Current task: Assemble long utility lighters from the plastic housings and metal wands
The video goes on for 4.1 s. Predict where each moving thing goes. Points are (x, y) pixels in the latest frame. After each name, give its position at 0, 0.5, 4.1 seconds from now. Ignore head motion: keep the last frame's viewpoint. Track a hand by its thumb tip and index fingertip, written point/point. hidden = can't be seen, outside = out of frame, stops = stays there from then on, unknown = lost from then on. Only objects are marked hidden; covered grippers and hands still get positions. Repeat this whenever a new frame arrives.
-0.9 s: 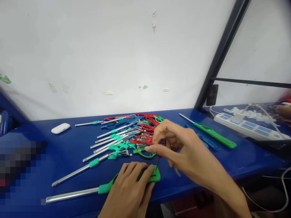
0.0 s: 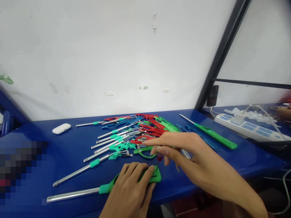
right hand: (155, 148)/(143, 148) (147, 145)/(152, 149) (148, 153)/(156, 173)

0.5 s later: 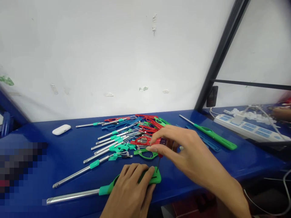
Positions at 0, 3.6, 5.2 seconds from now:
assembled green utility lighter: (110, 189) hidden (138, 143)
right hand: (147, 146)/(152, 150) (148, 154)/(156, 174) (137, 152)/(138, 164)

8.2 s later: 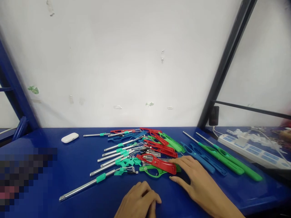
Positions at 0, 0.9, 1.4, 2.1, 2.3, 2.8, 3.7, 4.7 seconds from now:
red housing half: (158, 163) (161, 152) (163, 150) (162, 167) (166, 164) (169, 169) (166, 173) (166, 173)
green housing half: (158, 171) (161, 166) (163, 163) (162, 187) (156, 185) (153, 197) stops
left hand: (146, 200)/(159, 203) (146, 202)/(160, 205) (146, 203)/(160, 205) (135, 186)/(146, 188) (132, 180)/(139, 186) (122, 200)/(133, 193) (101, 174)/(105, 175) (105, 170)/(107, 176)
right hand: (172, 174)/(167, 163) (174, 158)/(170, 150) (177, 157)/(174, 149) (182, 177)/(178, 171) (187, 176)/(184, 172) (188, 178)/(184, 169) (161, 208)/(159, 194) (158, 203)/(155, 198)

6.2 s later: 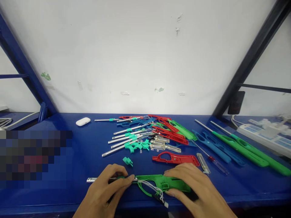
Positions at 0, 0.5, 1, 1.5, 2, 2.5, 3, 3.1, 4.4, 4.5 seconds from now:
right hand: (167, 189)/(164, 179) (166, 188)/(164, 181) (167, 190)/(164, 181) (166, 190)/(165, 183) (159, 194)/(158, 183) (162, 186)/(156, 174) (162, 184)/(157, 174) (162, 184)/(156, 174) (167, 181)/(165, 185) (168, 181)/(166, 184)

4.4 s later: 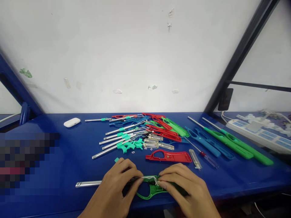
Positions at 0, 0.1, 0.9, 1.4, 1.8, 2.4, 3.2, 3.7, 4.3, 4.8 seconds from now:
teal plastic trigger: (117, 160) (117, 160) (117, 160) (117, 160) (117, 160) (126, 165) (138, 173) (148, 186) (150, 187) (152, 188)
left hand: (140, 175)/(145, 181) (140, 175)/(146, 181) (139, 176)/(146, 183) (136, 174)/(145, 182) (133, 174)/(145, 181) (127, 172)/(140, 169) (135, 174)/(139, 171) (139, 187)/(156, 188) (139, 185)/(152, 187) (143, 188)/(152, 195)
right hand: (159, 181)/(158, 184) (160, 181)/(158, 184) (160, 190)/(157, 193) (160, 187)/(157, 191) (159, 188)/(155, 191) (159, 189)/(156, 194) (156, 188)/(155, 189) (158, 184)/(156, 190) (157, 186)/(156, 191) (156, 191)/(157, 193)

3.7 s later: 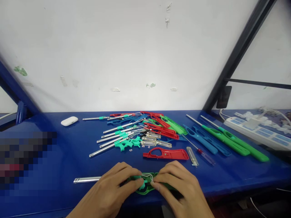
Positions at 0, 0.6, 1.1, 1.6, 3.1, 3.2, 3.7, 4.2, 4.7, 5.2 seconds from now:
left hand: (135, 184)/(152, 185) (136, 182)/(148, 184) (139, 185)/(149, 192) (139, 190)/(149, 191) (128, 182)/(149, 182) (128, 184)/(150, 180) (128, 185)/(149, 182) (129, 185)/(149, 182) (130, 181)/(149, 181) (128, 178)/(148, 177)
right hand: (155, 181)/(152, 187) (153, 183)/(153, 188) (152, 187)/(154, 190) (152, 187)/(157, 190) (153, 190)/(156, 193) (154, 191)/(156, 194) (154, 189)/(155, 193) (154, 190)/(156, 192) (156, 188)/(156, 190) (156, 187)/(156, 189)

